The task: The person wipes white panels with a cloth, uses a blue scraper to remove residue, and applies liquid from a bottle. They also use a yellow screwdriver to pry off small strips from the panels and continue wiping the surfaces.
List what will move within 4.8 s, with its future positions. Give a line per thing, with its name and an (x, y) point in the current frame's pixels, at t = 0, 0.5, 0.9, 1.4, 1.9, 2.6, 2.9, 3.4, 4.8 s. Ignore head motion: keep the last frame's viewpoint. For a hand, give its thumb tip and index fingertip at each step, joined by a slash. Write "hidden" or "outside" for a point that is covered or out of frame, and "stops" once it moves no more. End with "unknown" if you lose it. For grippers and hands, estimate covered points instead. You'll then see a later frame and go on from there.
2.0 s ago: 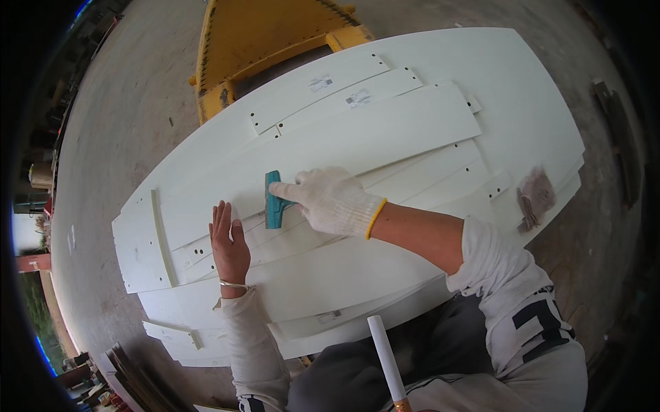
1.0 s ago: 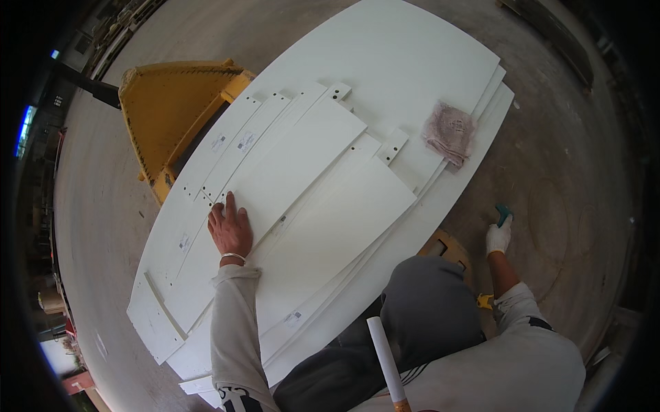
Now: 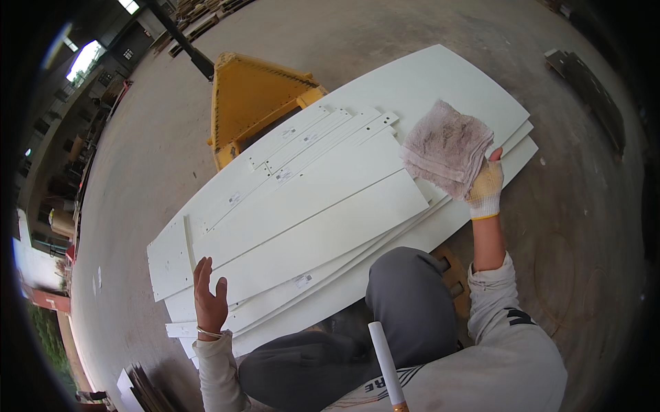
pinkish cloth: (445, 147) (245, 291) (246, 295) (277, 230) (260, 284) (270, 252) (266, 262) (252, 296) (295, 261)
clear bottle with green cap: hidden (252, 400) (252, 400) (280, 377) (224, 335) (210, 302) (207, 293) (220, 314) hidden
left hand: (220, 283)/(209, 259) (273, 329)/(243, 301) (248, 318)/(236, 300) (283, 369)/(276, 376) (236, 339)/(219, 335) (213, 296)/(213, 290) (212, 292)/(211, 285) (224, 315)/(215, 311) (259, 234)/(251, 218)
right hand: (491, 148)/(463, 131) (270, 259)/(254, 250) (260, 266)/(252, 270) (283, 205)/(269, 211) (262, 254)/(250, 263) (278, 226)/(261, 231) (271, 234)/(256, 239) (258, 259)/(238, 272) (313, 286)/(298, 276)

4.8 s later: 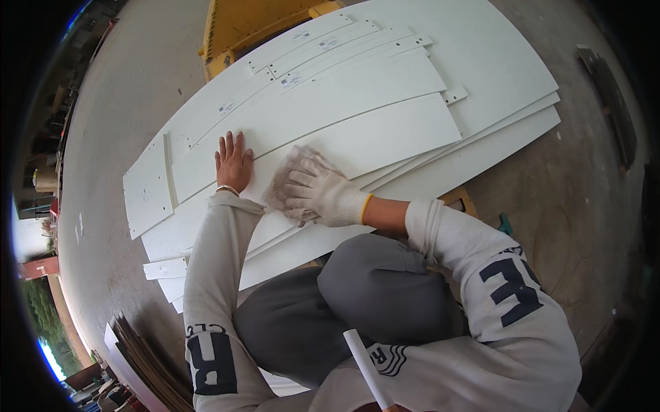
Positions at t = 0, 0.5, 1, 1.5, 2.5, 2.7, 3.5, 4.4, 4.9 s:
pinkish cloth: (296, 182) (330, 170) (413, 110) (406, 102) (337, 79) (427, 62) (432, 97) (306, 137) (317, 136)
left hand: (248, 151)/(240, 132) (246, 154)/(236, 137) (249, 154)/(238, 139) (250, 153)/(240, 136) (250, 157)/(242, 139) (252, 156)/(242, 137) (251, 156)/(241, 138) (264, 147)/(250, 130) (208, 188)/(194, 177)
right hand: (314, 215)/(296, 203) (329, 205)/(317, 182) (387, 129)/(390, 110) (397, 103)/(400, 86) (329, 83)/(331, 74) (401, 52)/(412, 52) (409, 109)/(415, 91) (310, 165)/(296, 148) (312, 168)/(303, 149)

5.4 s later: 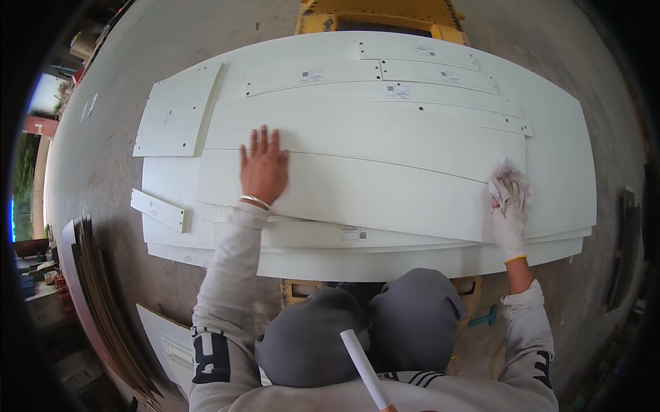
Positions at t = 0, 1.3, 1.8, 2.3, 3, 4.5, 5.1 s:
pinkish cloth: (508, 187) (212, 172) (208, 177) (211, 138) (183, 206) (286, 140) (423, 171)
long white panel: (356, 193) (356, 193) (356, 193) (356, 193) (356, 193) (342, 179) (344, 188)
left hand: (284, 153)/(275, 130) (339, 156)/(357, 144) (329, 163)/(343, 144) (337, 162)/(356, 140) (393, 184)/(380, 146) (206, 188)/(212, 197) (202, 186)/(200, 182)
right hand: (496, 203)/(498, 180) (211, 146)/(210, 130) (219, 206)/(208, 199) (221, 165)/(209, 156) (189, 219)/(192, 206) (291, 164)/(272, 153) (421, 202)/(398, 186)

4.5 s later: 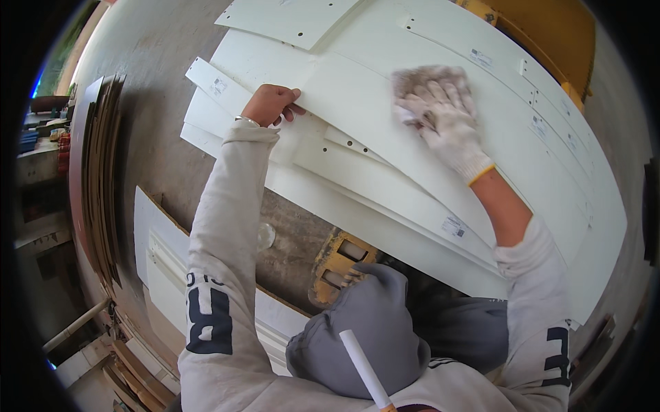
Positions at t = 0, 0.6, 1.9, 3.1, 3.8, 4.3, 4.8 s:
pinkish cloth: (433, 97) (517, 199) (427, 43) (563, 301) stops
long white panel: (418, 154) (441, 162) (428, 160) (477, 192) (460, 194) (490, 142) (500, 141)
left hand: (299, 92)/(300, 104) (299, 87)/(296, 81) (335, 78)/(339, 55) (421, 209)/(462, 165) (434, 223)/(481, 182) (473, 173)/(526, 149) (465, 150)/(516, 119)
right hand: (423, 121)/(409, 98) (508, 226)/(500, 202) (394, 56)/(395, 40) (555, 282)/(562, 285) (535, 293)/(531, 286) (563, 266)/(560, 261) (569, 233)/(563, 240)

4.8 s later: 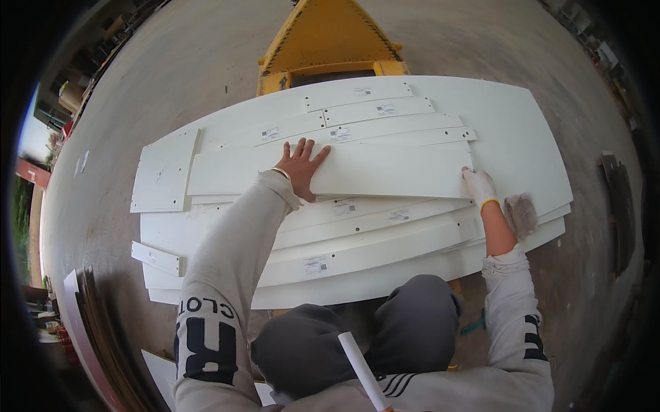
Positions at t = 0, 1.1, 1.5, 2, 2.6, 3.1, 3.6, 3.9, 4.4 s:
long white panel: (335, 170) (334, 161) (183, 254) outside (195, 378) (197, 379) (204, 384) hidden hidden
long white panel: hidden (347, 168) (219, 221) (180, 360) (220, 349) (229, 352) (217, 357) (221, 364) (220, 369)
left hand: (307, 202)/(326, 147) (306, 175)/(309, 165) (235, 255)/(214, 256) (140, 387)/(151, 388) (195, 375)/(209, 378) (204, 373)/(217, 377) (212, 352)/(206, 350) (223, 360)/(221, 359) (226, 365)/(225, 364)
right hand: (464, 168)/(470, 177) (488, 163)/(491, 179) (508, 118)/(479, 117) (251, 220)/(238, 215) (297, 217)/(296, 218) (311, 215)/(309, 211) (310, 229)/(308, 222) (313, 240)/(311, 232) (317, 246)/(306, 239)

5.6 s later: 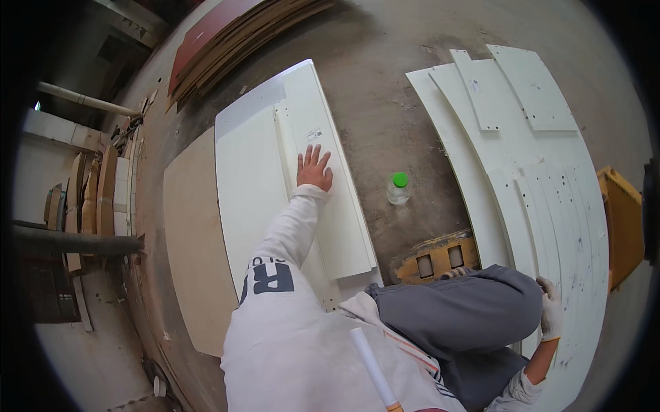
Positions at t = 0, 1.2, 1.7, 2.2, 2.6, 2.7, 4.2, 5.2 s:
long white panel: (328, 160) (327, 167) (327, 157) (331, 155) (319, 149) stops
left hand: (324, 171)/(323, 153) (255, 221)/(242, 220) (366, 183)/(361, 165) (357, 155)/(353, 138) (350, 157)/(344, 139) (349, 158)/(343, 139) (337, 177)/(330, 159) (587, 218)/(593, 219)
right hand: (541, 292)/(540, 280) (568, 305)/(576, 279) (550, 302)/(551, 287) (539, 292)/(538, 283) (536, 312)/(538, 298) (536, 314)/(539, 300) (555, 384)/(575, 373) (530, 402)/(543, 398)

